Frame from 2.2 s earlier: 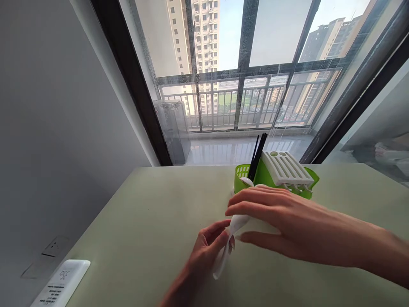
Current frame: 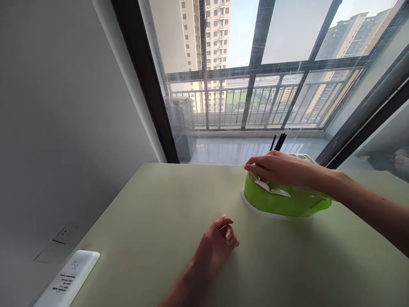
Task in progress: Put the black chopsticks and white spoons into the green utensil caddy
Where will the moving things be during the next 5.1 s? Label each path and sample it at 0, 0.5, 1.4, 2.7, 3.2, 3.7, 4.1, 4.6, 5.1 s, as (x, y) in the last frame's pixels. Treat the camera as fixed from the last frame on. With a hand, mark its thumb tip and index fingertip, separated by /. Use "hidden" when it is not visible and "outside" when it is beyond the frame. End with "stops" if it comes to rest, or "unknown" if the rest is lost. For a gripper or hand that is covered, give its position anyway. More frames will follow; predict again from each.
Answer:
green utensil caddy: (284, 198) (284, 198) (284, 198) (290, 196) (319, 191) (339, 184) (361, 177) stops
white spoon: (255, 173) (260, 170) (264, 169) (262, 168) (294, 162) (307, 161) (320, 160) stops
right hand: (246, 167)/(250, 176) (260, 162)/(258, 165) (268, 160)/(266, 158) (266, 162)/(264, 165) (300, 157)/(297, 158) unknown

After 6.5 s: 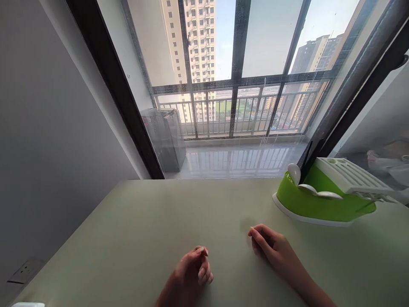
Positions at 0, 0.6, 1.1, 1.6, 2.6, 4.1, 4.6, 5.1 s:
green utensil caddy: (326, 195) (326, 195) (326, 195) (326, 195) (326, 195) (326, 195) (317, 192) (312, 191)

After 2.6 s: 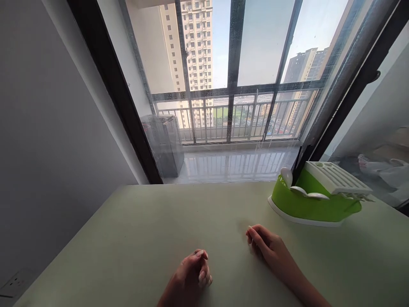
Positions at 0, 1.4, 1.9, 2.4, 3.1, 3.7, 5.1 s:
green utensil caddy: (316, 197) (316, 197) (310, 195) (306, 194) (276, 197) (258, 206) (251, 215)

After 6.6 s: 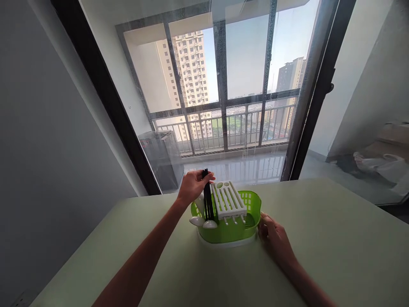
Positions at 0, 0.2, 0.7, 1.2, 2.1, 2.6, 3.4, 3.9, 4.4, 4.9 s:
bundle of black chopsticks: (208, 195) (206, 196) (204, 196) (186, 186) (145, 250) (117, 279) (122, 290) (114, 298) stops
left hand: (216, 173)/(214, 176) (214, 174)/(212, 177) (208, 171)/(207, 177) (169, 163)/(172, 165) (149, 212)/(148, 213) (140, 238)/(137, 246) (143, 257)/(132, 249) (192, 198)/(195, 189) (208, 210)/(212, 198) (211, 214)/(210, 205)
right hand: (262, 214)/(264, 230) (256, 218)/(262, 233) (256, 220)/(264, 237) stops

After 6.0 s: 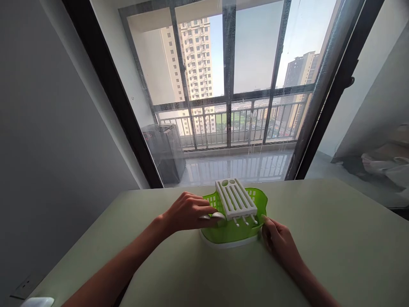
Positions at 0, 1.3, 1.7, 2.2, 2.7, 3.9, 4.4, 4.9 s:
green utensil caddy: (233, 216) (233, 216) (233, 216) (233, 216) (233, 216) (230, 212) (192, 199) (162, 207)
white spoon: hidden (134, 283) (134, 286) (133, 288) (134, 286) (140, 276) stops
pair of white spoons: (213, 216) (154, 273) (155, 276) (156, 277) (156, 276) (160, 270) stops
left hand: (219, 219)/(215, 217) (166, 254)/(149, 261) (167, 257)/(151, 263) (171, 261)/(156, 265) (165, 262)/(158, 260) (260, 249)/(253, 202) (197, 196)/(197, 190) (153, 207)/(158, 199)

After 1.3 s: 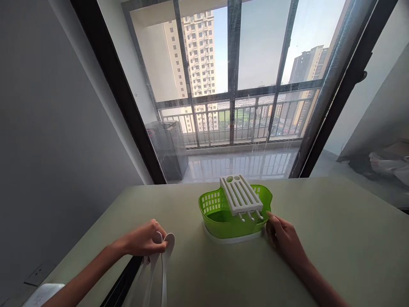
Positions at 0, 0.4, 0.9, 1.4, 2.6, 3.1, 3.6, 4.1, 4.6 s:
green utensil caddy: (235, 211) (235, 211) (235, 211) (235, 211) (233, 207) (196, 194) (166, 202) (163, 201) (163, 201)
white spoon: (140, 273) (140, 276) (140, 277) (141, 276) (146, 266) stops
left hand: (170, 247)/(154, 252) (171, 250)/(156, 255) (175, 254)/(161, 257) (170, 254)/(163, 252) (263, 243)/(258, 198) (201, 191)/(201, 186) (158, 201)/(163, 193) (253, 247)/(248, 225) (259, 246)/(260, 239)
right hand: (268, 214)/(273, 235) (268, 214)/(274, 235) (268, 214)/(273, 235) (268, 213)/(273, 234) (266, 211)/(271, 231) (267, 210)/(269, 232) (263, 212)/(269, 232) (241, 246)/(254, 255) (242, 250)/(249, 262)

